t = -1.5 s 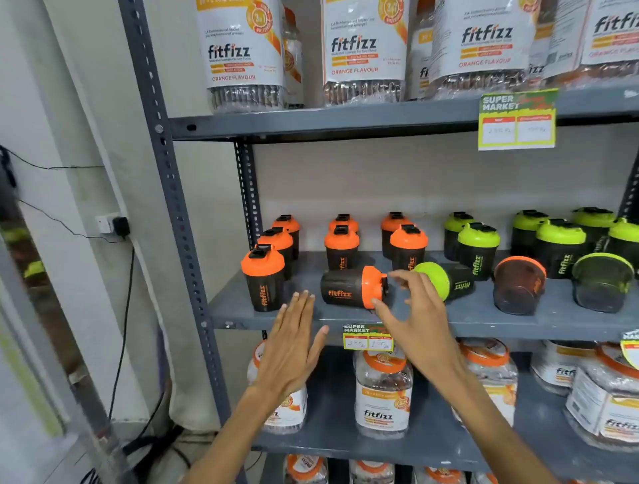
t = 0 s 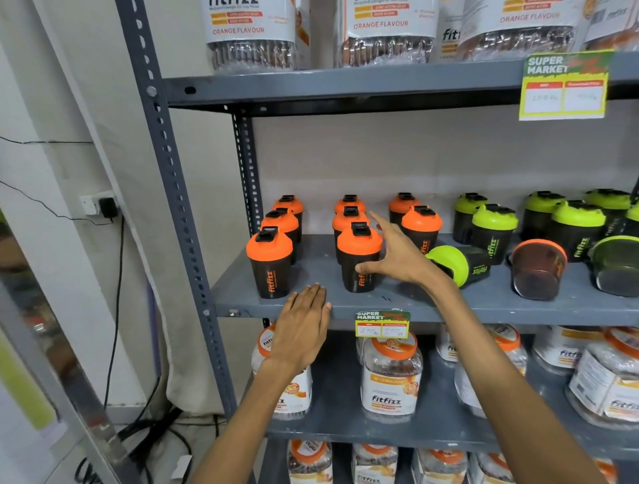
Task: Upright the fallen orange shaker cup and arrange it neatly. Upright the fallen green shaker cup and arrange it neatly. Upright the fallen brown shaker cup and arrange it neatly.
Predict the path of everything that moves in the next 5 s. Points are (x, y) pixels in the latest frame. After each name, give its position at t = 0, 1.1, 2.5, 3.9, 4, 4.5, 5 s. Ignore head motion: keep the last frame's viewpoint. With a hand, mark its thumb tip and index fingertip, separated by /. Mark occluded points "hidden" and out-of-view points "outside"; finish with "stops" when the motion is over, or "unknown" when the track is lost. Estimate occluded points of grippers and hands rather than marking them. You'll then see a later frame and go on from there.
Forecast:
green-lidded black shaker cup: (460, 265) (480, 248) (493, 250) stops
orange-lidded brownish shaker cup: (538, 268) (538, 268) (557, 266) (433, 257) stops
left hand: (325, 304)/(321, 290) (331, 295)/(326, 288) (331, 298)/(327, 288) (402, 325)/(394, 307) (453, 329)/(442, 313) (620, 300)/(593, 288) (584, 282)/(569, 290)
right hand: (357, 270)/(372, 214) (479, 254)/(486, 209) (536, 267)/(587, 271) (474, 301)/(512, 277) (517, 312)/(547, 288) outside (628, 250)/(621, 262)

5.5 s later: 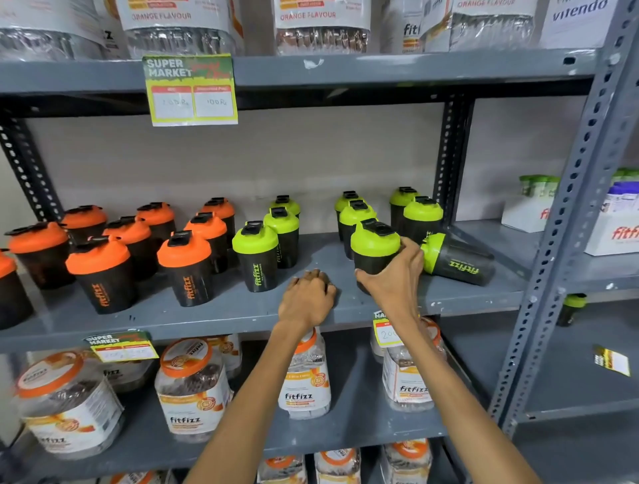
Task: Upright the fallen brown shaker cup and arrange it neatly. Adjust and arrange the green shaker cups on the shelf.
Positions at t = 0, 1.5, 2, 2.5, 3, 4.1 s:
green-lidded black shaker cup: (458, 259) (444, 253) (443, 247) (448, 246) (439, 241) (451, 244)
left hand: (330, 285)/(324, 289) (349, 286)/(341, 282) (352, 285)/(340, 275) (405, 258)/(351, 253) (393, 261)/(355, 258) (399, 265)/(364, 257)
right hand: (356, 273)/(398, 244) (456, 283)/(457, 234) (443, 267)/(445, 248) (435, 274)/(480, 249) (426, 264)/(455, 247) (432, 267)/(473, 247)

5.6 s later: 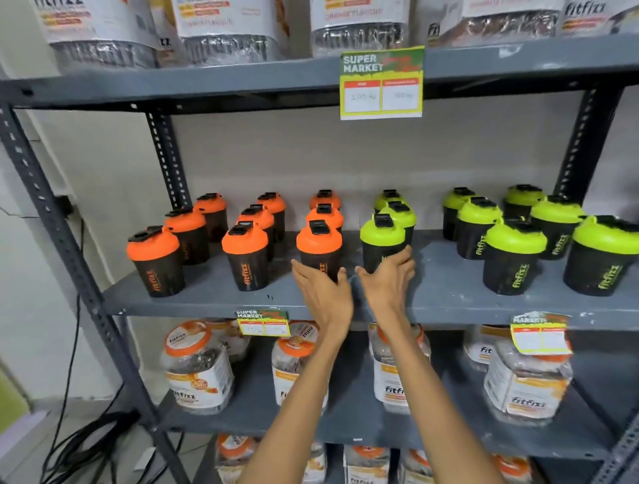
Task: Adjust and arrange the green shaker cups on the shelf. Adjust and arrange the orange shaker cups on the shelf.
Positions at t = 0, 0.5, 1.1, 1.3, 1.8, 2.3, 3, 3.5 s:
green-lidded black shaker cup: (382, 245) (390, 245) (407, 256) stops
left hand: (343, 269)/(292, 262) (340, 277)/(306, 259) (346, 281)/(314, 262) (345, 281)/(313, 262) (348, 281)/(300, 266) (207, 301)/(169, 282) (176, 282)/(145, 265) (175, 283)/(144, 267)
right hand: (356, 268)/(409, 251) (375, 270)/(410, 252) (397, 283)/(429, 260) (397, 282)/(431, 259) (399, 289)/(435, 267) (264, 291)/(288, 273) (224, 279)/(261, 259) (213, 284)/(249, 266)

